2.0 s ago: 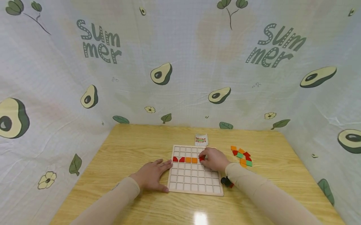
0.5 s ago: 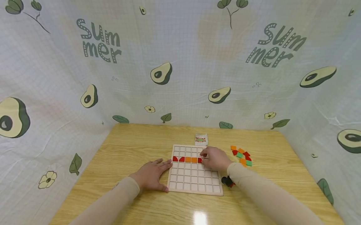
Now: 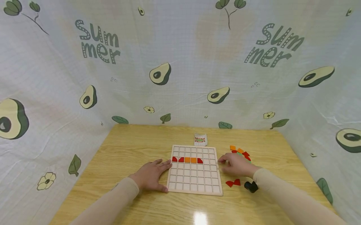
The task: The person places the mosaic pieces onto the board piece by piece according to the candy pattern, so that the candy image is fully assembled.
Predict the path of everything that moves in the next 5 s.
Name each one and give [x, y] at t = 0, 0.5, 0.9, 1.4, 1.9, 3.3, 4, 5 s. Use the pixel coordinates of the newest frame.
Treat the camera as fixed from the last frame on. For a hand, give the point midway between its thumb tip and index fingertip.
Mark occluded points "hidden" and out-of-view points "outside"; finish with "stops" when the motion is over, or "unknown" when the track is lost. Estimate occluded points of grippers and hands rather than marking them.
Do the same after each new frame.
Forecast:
red quarter-circle mosaic piece: [237, 182] [237, 182] [237, 182] [237, 182] [237, 181] [230, 161] [210, 158] [207, 161]
right hand: [223, 168] [238, 165] [241, 159] [237, 176] [240, 183] [233, 165] [212, 161] [208, 163]

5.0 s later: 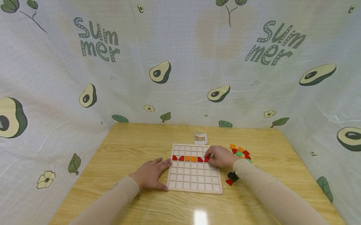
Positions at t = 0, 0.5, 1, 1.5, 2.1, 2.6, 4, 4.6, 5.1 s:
orange square mosaic piece: [243, 164] [243, 164] [243, 164] [243, 164] [243, 164] [243, 164] [242, 165] [231, 160] [201, 161]
right hand: [208, 162] [208, 163] [208, 163] [212, 161] [234, 158] [247, 167] [244, 168] [233, 163] [201, 164]

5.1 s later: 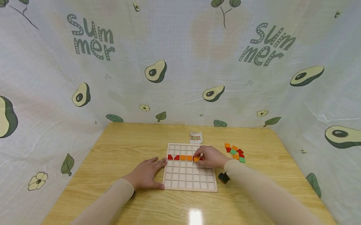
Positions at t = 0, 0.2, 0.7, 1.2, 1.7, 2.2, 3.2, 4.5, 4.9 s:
orange square mosaic piece: [196, 159] [183, 159] [171, 162] stops
green square mosaic piece: [229, 162] [229, 162] [229, 162] [229, 162] [229, 162] [229, 162] [229, 162] [226, 161] [222, 159]
right hand: [196, 162] [183, 162] [171, 165] [169, 165] [171, 164] [208, 161] [231, 164] [229, 163] [224, 162]

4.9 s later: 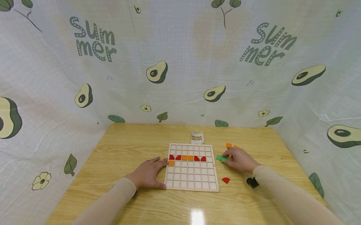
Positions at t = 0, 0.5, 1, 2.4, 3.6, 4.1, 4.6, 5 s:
green square mosaic piece: [223, 159] [195, 158] [178, 163] stops
green square mosaic piece: [219, 157] [219, 157] [219, 157] [219, 157] [219, 157] [213, 155] [198, 156] [185, 163]
right hand: [226, 162] [195, 160] [178, 165] [220, 159] [221, 160] [215, 158] [199, 159] [186, 165]

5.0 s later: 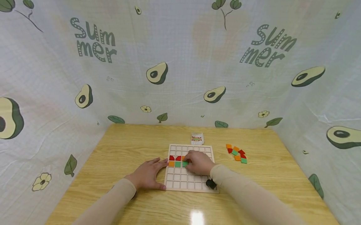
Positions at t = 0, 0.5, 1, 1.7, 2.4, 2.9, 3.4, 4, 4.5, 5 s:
green square mosaic piece: [244, 161] [244, 161] [244, 161] [244, 161] [244, 161] [244, 161] [243, 162] [235, 160] [203, 160] [191, 164]
right hand: [186, 166] [185, 167] [198, 164] [245, 164] [245, 164] [247, 164] [246, 165] [237, 162] [204, 163] [192, 167]

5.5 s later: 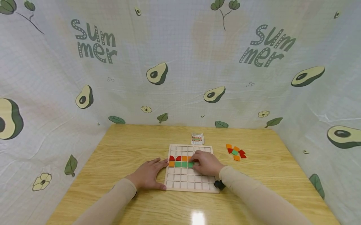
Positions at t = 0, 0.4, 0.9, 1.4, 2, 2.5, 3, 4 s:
right hand: [193, 166] [215, 159] [236, 155] [235, 155] [237, 155] [237, 155] [236, 155] [230, 157]

